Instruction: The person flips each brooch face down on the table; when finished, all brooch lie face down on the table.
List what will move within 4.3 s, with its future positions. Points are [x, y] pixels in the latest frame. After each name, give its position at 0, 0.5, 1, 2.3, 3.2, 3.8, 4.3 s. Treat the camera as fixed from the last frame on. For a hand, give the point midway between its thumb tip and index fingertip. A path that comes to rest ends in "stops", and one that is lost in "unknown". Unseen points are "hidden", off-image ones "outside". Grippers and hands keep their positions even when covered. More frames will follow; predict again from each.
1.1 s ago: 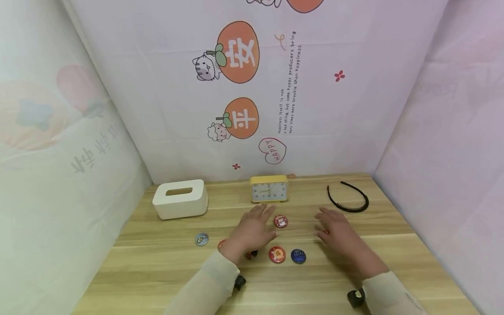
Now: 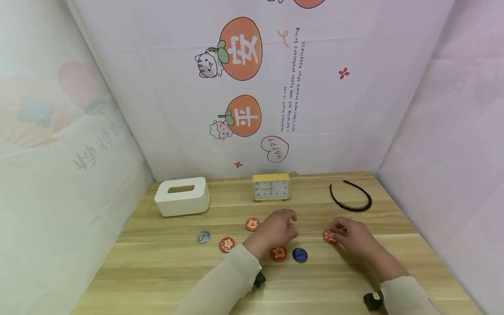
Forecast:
left hand: [302, 226] [306, 227] [312, 231] [327, 236] [333, 241] [336, 238] [338, 235]
right hand: [334, 233] [335, 234] [338, 235] [339, 238] [341, 243] [345, 235] [348, 238]

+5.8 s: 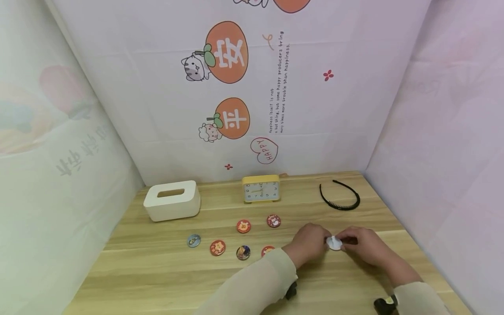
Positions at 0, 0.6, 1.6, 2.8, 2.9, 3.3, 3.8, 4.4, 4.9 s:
dark blue brooch: [292, 256] [292, 256] [298, 250] [313, 241] stops
left hand: [334, 243] [306, 245] [302, 251] [318, 242] [318, 242] [318, 243] [317, 241] [315, 235] [314, 241]

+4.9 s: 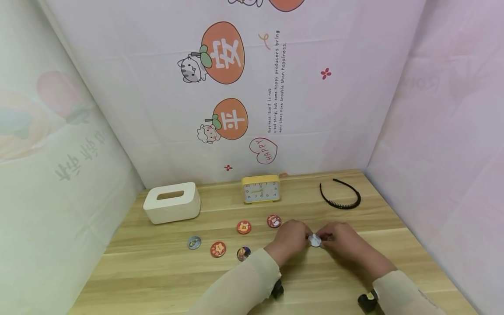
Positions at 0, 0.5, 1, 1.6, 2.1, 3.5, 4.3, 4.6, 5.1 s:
dark red brooch with white figure: [273, 221] [273, 221] [275, 221] [285, 231] [292, 241] stops
left hand: [314, 241] [304, 233] [278, 224] [288, 233] [294, 244] [295, 243] [295, 236] [295, 241] [289, 237]
right hand: [322, 241] [323, 241] [324, 241] [324, 241] [324, 241] [301, 243] stops

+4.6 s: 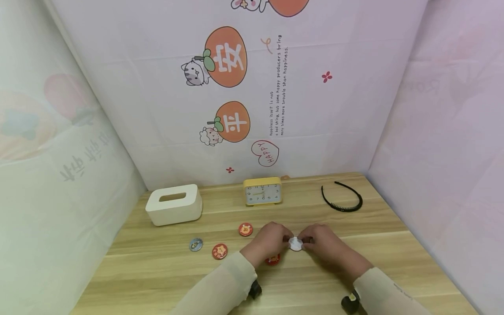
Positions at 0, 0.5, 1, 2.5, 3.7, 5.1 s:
red brooch with orange cartoon: [272, 258] [272, 258] [271, 257] [275, 245] stops
left hand: [297, 243] [291, 239] [273, 253] [277, 247] [278, 237] [267, 233]
right hand: [304, 243] [305, 243] [305, 244] [288, 245] [287, 238] [286, 243]

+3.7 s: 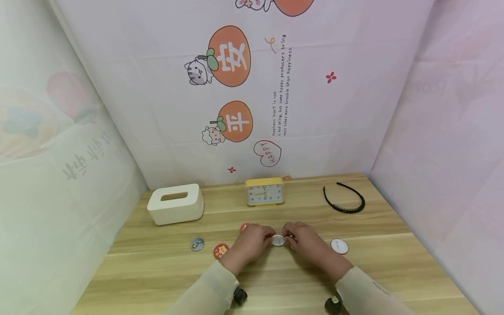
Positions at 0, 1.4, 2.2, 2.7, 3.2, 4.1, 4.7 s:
red brooch with yellow cartoon: [246, 228] hidden [247, 228] [247, 228] [255, 236] [255, 244] [255, 245]
left hand: [280, 238] [269, 234] [249, 229] [250, 226] [260, 237] [259, 246] [259, 247]
right hand: [289, 239] [288, 243] [288, 243] [288, 243] [288, 243] [280, 240] [264, 247]

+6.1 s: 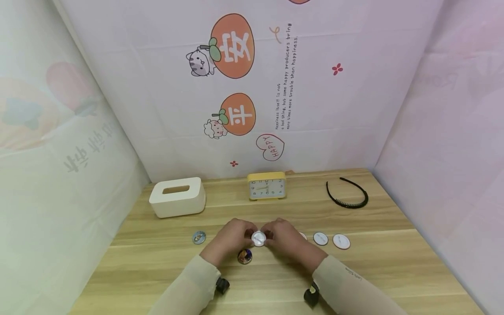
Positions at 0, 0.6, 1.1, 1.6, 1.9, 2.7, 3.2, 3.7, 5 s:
red brooch with yellow star figure: [224, 247] [224, 247] [224, 247] [222, 244] [226, 243] [233, 240] stops
left hand: [261, 239] [261, 240] [244, 231] [227, 244] [229, 243] [235, 242] stops
right hand: [267, 239] [267, 240] [268, 239] [268, 239] [269, 239] [247, 238] stops

